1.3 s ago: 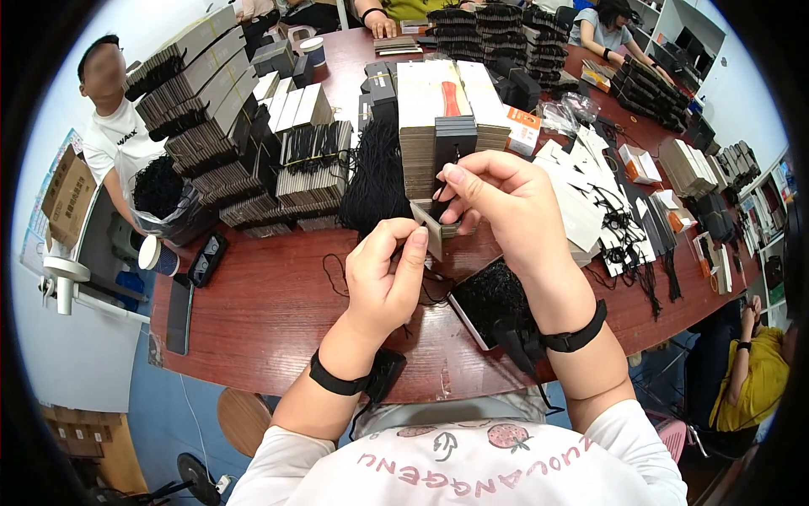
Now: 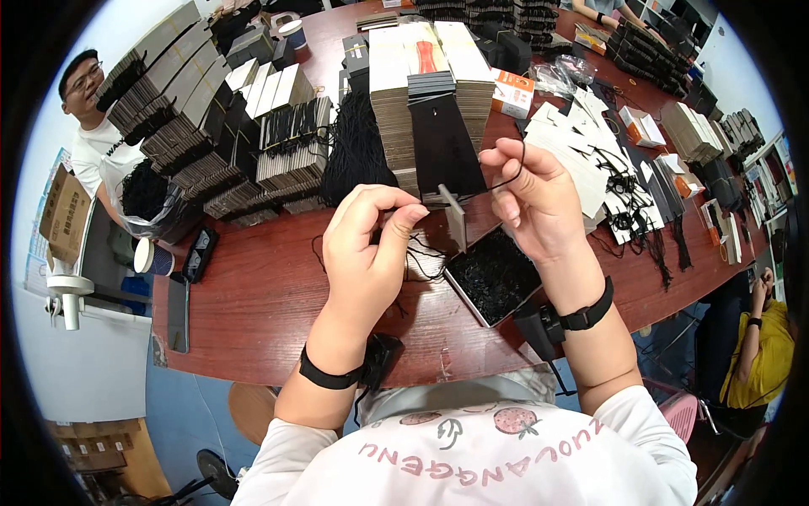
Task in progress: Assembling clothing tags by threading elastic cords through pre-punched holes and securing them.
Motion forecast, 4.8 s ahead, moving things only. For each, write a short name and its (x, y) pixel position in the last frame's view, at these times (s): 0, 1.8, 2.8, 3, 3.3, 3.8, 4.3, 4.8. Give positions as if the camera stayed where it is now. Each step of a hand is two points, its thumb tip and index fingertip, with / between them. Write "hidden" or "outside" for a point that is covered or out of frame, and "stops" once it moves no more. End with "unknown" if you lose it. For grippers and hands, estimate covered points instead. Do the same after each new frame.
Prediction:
grey paper hang tag: (454, 218) (441, 227) (442, 224) (442, 224) (469, 226) (600, 130) hidden hidden
black elastic cord: (487, 188) (484, 223) (476, 219) (471, 221) (518, 203) (627, 171) hidden hidden
black elastic cord: (427, 262) hidden hidden hidden hidden (434, 264) (447, 241) (443, 246)
left hand: (423, 209)/(415, 208) (464, 246)/(458, 202) (455, 242)/(455, 201) (455, 243)/(452, 200) (457, 239)/(447, 203) (428, 264)/(422, 249) (434, 229)/(435, 226) (434, 220)/(433, 217)
right hand: (514, 163)/(496, 141) (481, 187)/(475, 192) (496, 212)/(506, 182) (491, 208)/(489, 191) (524, 194)/(532, 209) (639, 156)/(645, 163) (485, 220)/(485, 212) (447, 239)/(450, 229)

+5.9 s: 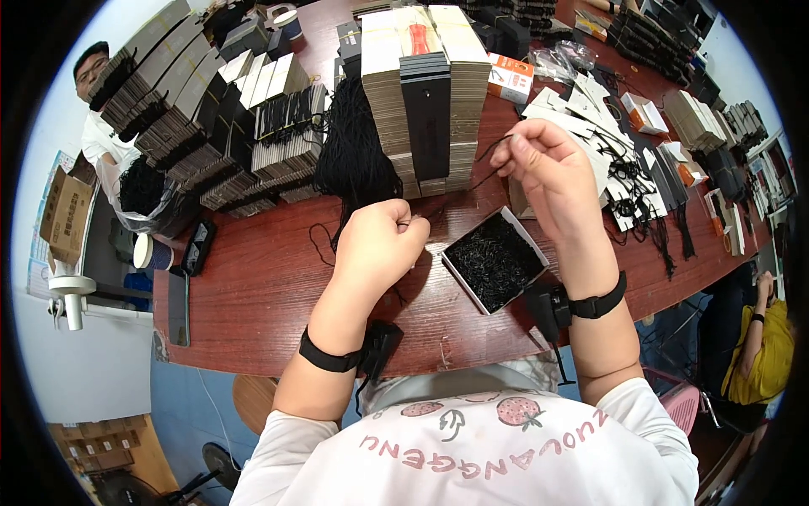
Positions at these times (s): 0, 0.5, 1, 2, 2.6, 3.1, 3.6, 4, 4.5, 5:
black elastic cord: (465, 190) (562, 189) (422, 334) (432, 211) (460, 189) (470, 194) (460, 211) (453, 198) stops
left hand: (418, 223)/(404, 238) (398, 224)/(388, 214) (463, 218)/(483, 230) (434, 194)/(455, 194) (458, 217)/(461, 216) (465, 226)/(472, 235) (460, 221)/(462, 186) (447, 209)/(456, 206) (441, 202)/(443, 200) (442, 205)/(443, 203)
right hand: (518, 140)/(507, 137) (655, 114)/(644, 107) (436, 317)/(431, 306) (456, 209)/(457, 200) (464, 186)/(443, 194) (480, 163)/(460, 172) (471, 194)/(454, 195) (465, 187)/(452, 188) (479, 255)/(482, 245) (480, 216)/(484, 216)

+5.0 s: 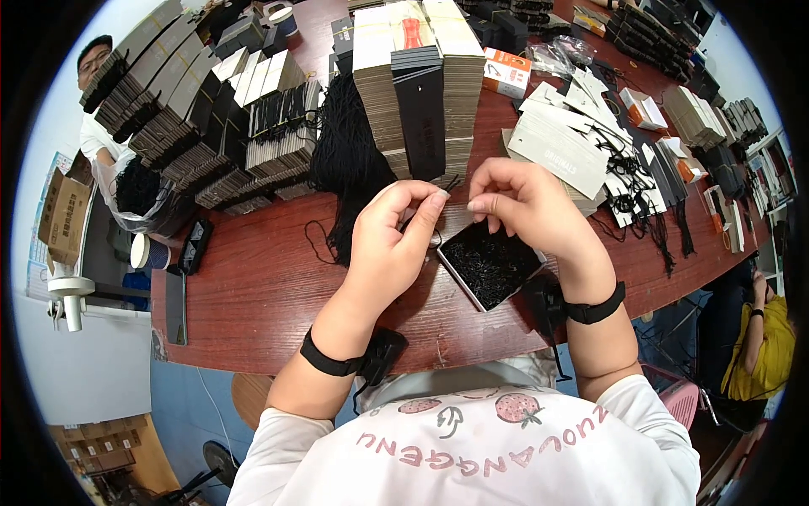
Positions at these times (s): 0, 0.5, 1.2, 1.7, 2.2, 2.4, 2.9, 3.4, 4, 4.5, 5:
black elastic cord: (445, 190) (452, 192) (458, 190) (458, 193) (458, 191) (461, 205) (443, 233) (460, 188) (448, 188) (457, 184) (458, 193)
left hand: (438, 201)/(440, 198) (440, 204)/(443, 201) (445, 205)/(450, 202) (447, 204)/(452, 204) (446, 204)/(451, 204) (456, 214)/(462, 214) (443, 216)/(435, 222) (441, 203)/(438, 199) (436, 200)/(434, 195) (443, 211)/(443, 196) (446, 216)/(445, 209)
right hand: (477, 212)/(481, 212) (472, 185)/(479, 169) (463, 191)/(480, 186) (465, 187)/(467, 187) (461, 197)/(451, 185) (469, 195)/(461, 192) (451, 232)/(448, 226) (453, 208)/(455, 202) (457, 193)/(460, 194) (468, 192)/(479, 191) (458, 203)/(472, 200)

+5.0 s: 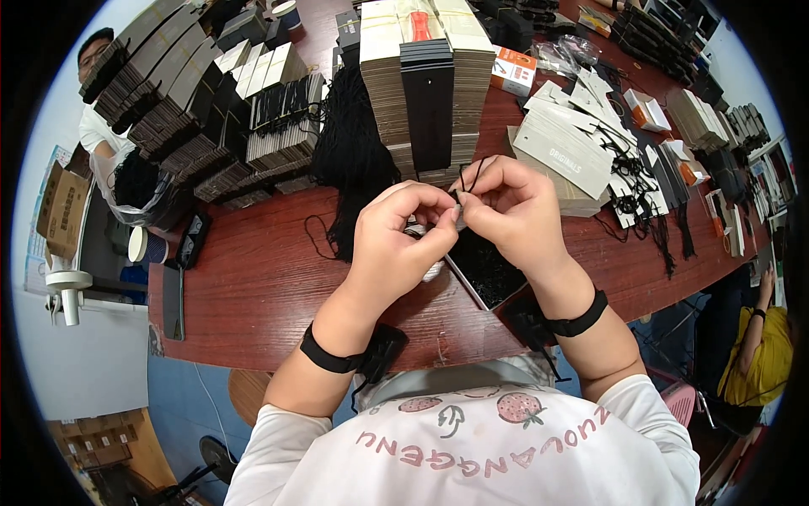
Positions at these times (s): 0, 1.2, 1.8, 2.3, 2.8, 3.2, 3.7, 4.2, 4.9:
black elastic cord: (463, 190) (453, 207) (452, 210) (451, 211) (451, 216) (458, 208) (469, 221) (452, 180) (451, 186)
grey paper hang tag: (564, 152) (564, 152) (564, 152) (564, 152) (564, 152) (564, 152) (564, 152) (551, 136) (556, 143)
left hand: (450, 213)/(449, 206) (435, 198)/(443, 202) (440, 203)/(445, 206) (443, 203)/(448, 207) (442, 196)/(448, 216) (432, 198)/(429, 224) (464, 225)/(460, 223) (441, 196)/(452, 206) (436, 188)/(445, 192)
right hand: (462, 200)/(476, 198) (484, 202)/(464, 177) (471, 206)/(467, 205) (467, 203)/(461, 203) (465, 203)/(463, 204) (471, 199)/(471, 198) (469, 232)/(475, 222) (557, 154)/(571, 146) (561, 157)/(574, 140)

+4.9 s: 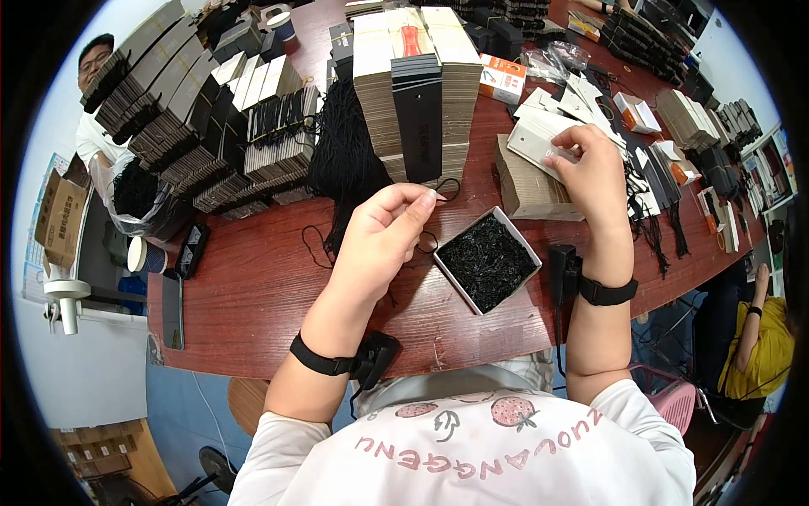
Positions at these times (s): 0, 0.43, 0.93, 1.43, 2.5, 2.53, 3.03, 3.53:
black elastic cord: (442, 195) (418, 188) (417, 121) (397, 144) stops
grey paper hang tag: (544, 149) (453, 149) (426, 132) (417, 133) (409, 140) (409, 141) (404, 139) (418, 137)
black paper hang tag: (420, 133) (420, 133) hidden hidden (432, 138) (433, 138) (429, 147) (397, 134)
left hand: (428, 197)/(437, 201) (406, 185)/(419, 188) (393, 138)/(407, 132) (406, 166)/(391, 153) (415, 186)/(391, 168) (412, 185)/(391, 169) (401, 180)/(392, 175) (419, 190)/(402, 176)
right hand: (549, 163)/(563, 146) (470, 148)/(481, 130) (432, 139)/(450, 139) (429, 162)/(444, 155) (445, 167)/(441, 156) (445, 165)/(442, 154) (439, 171)/(442, 154) (436, 169)/(443, 152)

